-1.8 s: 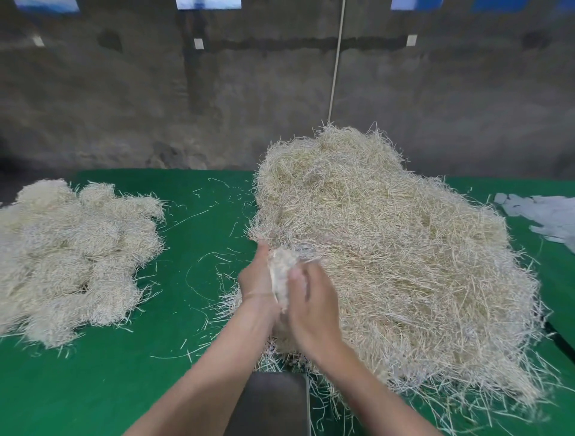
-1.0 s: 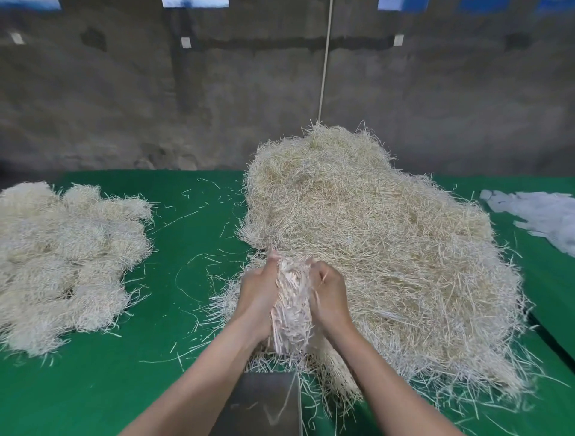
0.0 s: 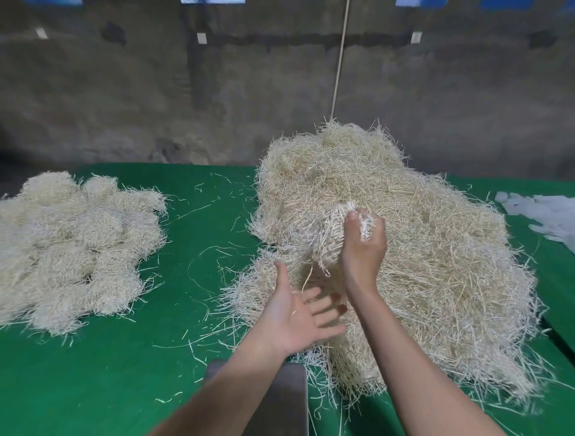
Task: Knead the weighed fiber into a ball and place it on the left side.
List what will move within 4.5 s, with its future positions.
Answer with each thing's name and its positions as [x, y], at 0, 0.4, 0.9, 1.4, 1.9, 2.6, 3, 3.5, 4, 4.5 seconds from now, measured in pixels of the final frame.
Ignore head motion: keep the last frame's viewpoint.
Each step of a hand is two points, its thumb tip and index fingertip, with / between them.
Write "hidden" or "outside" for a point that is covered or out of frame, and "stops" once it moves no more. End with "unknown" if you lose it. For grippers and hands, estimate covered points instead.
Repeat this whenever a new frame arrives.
pale straw fiber ball: [340, 234] [308, 281] [321, 298] [323, 299] [327, 289] [290, 307] [288, 316] [287, 283] [279, 294] [255, 288]
left hand: [281, 256]/[326, 287] [297, 248]/[316, 266] [297, 275]/[312, 285] [329, 239]/[321, 245] [303, 246]/[314, 266] [287, 259]/[295, 270] [290, 242]/[292, 258] [265, 246]/[279, 264] [274, 243]/[273, 258] [244, 267]/[250, 290]
right hand: [350, 211]/[357, 209] [307, 241]/[310, 258] [329, 243]/[329, 272] [331, 255]/[325, 253] [332, 276]/[330, 307] [306, 274]/[296, 292] [288, 254]/[287, 241] [297, 268]/[291, 288] [275, 264]/[296, 237] [253, 285]/[282, 264]

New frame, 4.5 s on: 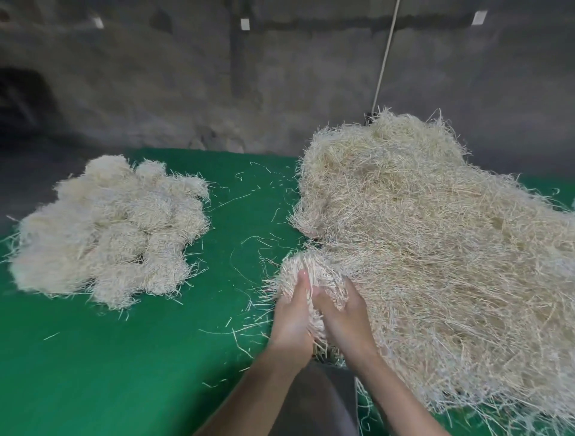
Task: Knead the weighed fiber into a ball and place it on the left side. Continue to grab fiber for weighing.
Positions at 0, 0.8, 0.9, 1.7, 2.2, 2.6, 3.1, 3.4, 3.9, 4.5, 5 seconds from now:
pale straw fiber ball: [313, 288] [248, 266] [233, 258] hidden hidden [192, 248] [192, 248] [192, 248] hidden hidden hidden
pale straw fiber bunch: hidden hidden hidden hidden hidden hidden hidden hidden [476, 229] [430, 227] [403, 212]
left hand: [305, 265]/[302, 287] [254, 271]/[226, 257] [231, 260]/[212, 250] unknown
right hand: [313, 284]/[340, 264] [269, 256]/[280, 252] [257, 252]/[266, 247] unknown

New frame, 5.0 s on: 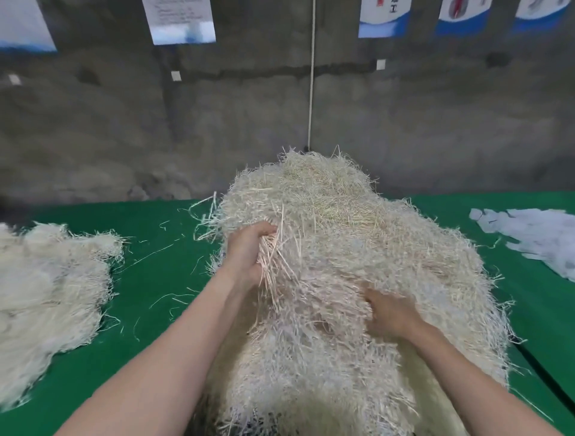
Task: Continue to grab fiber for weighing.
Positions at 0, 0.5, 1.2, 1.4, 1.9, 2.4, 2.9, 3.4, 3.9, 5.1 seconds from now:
pale straw fiber bunch: [283, 256] [274, 221] [295, 273] [261, 249] [271, 247] [290, 266] [264, 249] [259, 224] [285, 241] [313, 229]
left hand: [280, 233]/[280, 229] [291, 214]/[293, 213] [244, 265]/[250, 268] [227, 263]/[232, 263] [270, 226]/[279, 237] [247, 270]/[258, 266] [239, 255]/[236, 261] [287, 230]/[284, 232] [311, 228]/[310, 226] [318, 265]/[316, 235]
right hand: [371, 322]/[357, 295] [294, 304]/[293, 274] [366, 337]/[372, 306] [357, 342]/[360, 311] [287, 300]/[291, 302] [325, 301]/[338, 304] [327, 322]/[338, 292] [276, 264]/[276, 241] [336, 285]/[334, 278] [287, 228]/[299, 235]

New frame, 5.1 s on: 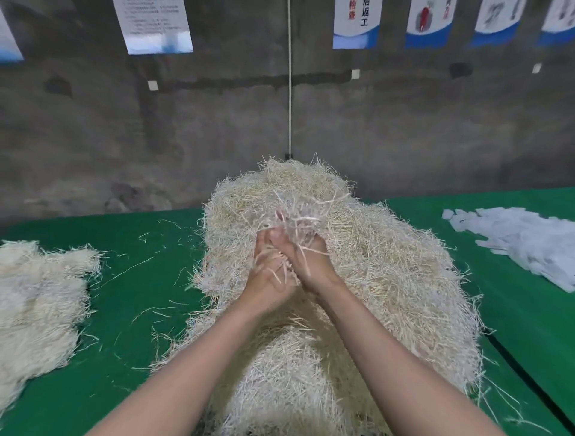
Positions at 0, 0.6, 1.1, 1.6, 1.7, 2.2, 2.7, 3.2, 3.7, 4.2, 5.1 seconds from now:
pale straw fiber bunch: [292, 236] [304, 156] [239, 156] [221, 316] [205, 369] outside outside outside outside stops
left hand: [299, 270]/[296, 241] [187, 208]/[189, 207] [191, 210]/[251, 231] [159, 302]/[172, 308] [140, 350]/[132, 353] outside outside outside outside outside outside
right hand: [266, 235]/[279, 242] [289, 146]/[299, 159] [221, 128]/[251, 147] [182, 364]/[196, 364] [174, 410]/[200, 393] outside outside outside outside outside outside

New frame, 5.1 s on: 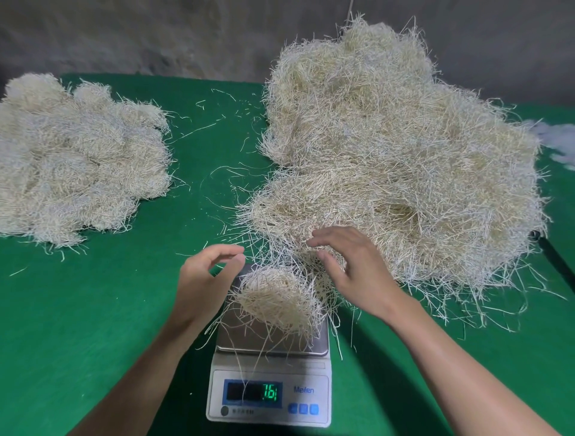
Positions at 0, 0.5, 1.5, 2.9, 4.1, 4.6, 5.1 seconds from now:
small tuft of straw fiber: hidden hidden [405, 163] [384, 150] [378, 85] [360, 140] [315, 212]
left hand: [241, 257]/[248, 249] [347, 210]/[352, 201] [388, 122]/[388, 125] [354, 144]/[358, 147] [389, 73]/[399, 71] [355, 153]/[355, 155] [307, 217]/[308, 182]
right hand: [317, 252]/[305, 240] [412, 219]/[446, 185] [441, 182]/[429, 172] [394, 162]/[402, 160] [356, 140]/[356, 141] [360, 124]/[346, 111] [316, 214]/[313, 199]

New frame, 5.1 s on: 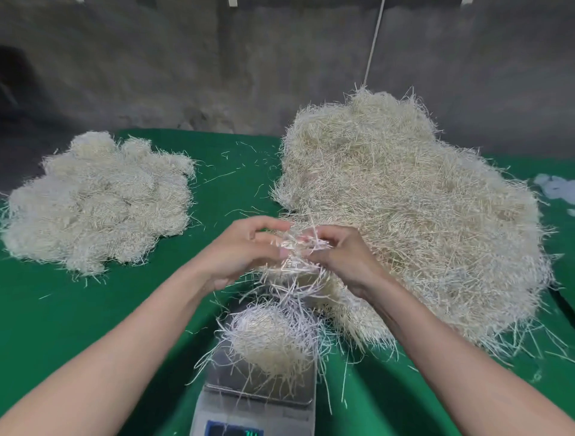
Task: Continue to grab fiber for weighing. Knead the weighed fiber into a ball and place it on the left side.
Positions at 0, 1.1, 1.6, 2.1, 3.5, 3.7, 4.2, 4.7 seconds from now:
pale straw fiber bunch: [270, 340] [270, 339] [257, 340] [257, 340] [251, 340] [242, 335] [267, 228] [279, 230]
left hand: [288, 261]/[294, 230] [252, 313]/[246, 281] [219, 275]/[216, 254] [226, 281]/[226, 265] [207, 304]/[207, 308] [215, 298]/[234, 317] [275, 231]/[271, 221] [278, 210]/[301, 219]
right hand: [302, 258]/[298, 245] [282, 312]/[278, 292] [296, 273]/[292, 258] [293, 285]/[286, 272] [271, 364]/[254, 319] [253, 347]/[241, 316] [262, 213]/[282, 200] [270, 192]/[279, 180]

